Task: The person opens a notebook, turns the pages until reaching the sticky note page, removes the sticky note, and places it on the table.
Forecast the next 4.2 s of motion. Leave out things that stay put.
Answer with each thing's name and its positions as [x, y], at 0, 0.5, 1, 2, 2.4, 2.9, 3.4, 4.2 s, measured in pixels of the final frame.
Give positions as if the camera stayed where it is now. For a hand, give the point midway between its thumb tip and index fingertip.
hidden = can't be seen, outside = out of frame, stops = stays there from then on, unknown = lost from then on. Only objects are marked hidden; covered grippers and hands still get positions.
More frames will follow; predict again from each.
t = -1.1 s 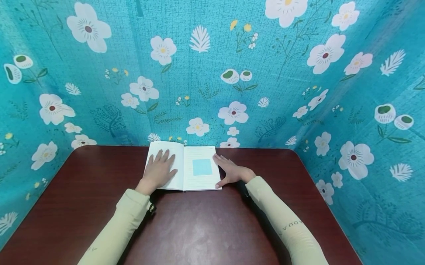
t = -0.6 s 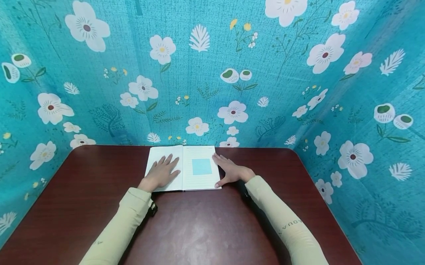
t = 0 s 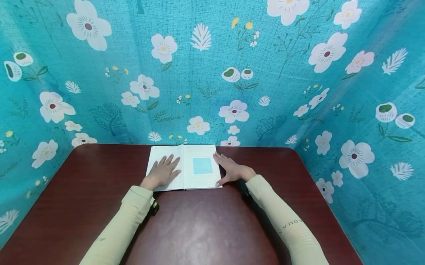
light blue sticky note: [203, 166] [203, 166] [203, 166] [200, 163] [200, 162] [204, 156] [213, 146] [224, 157]
right hand: [218, 169] [213, 171] [205, 172] [204, 168] [204, 165] [204, 157] [219, 146] [229, 161]

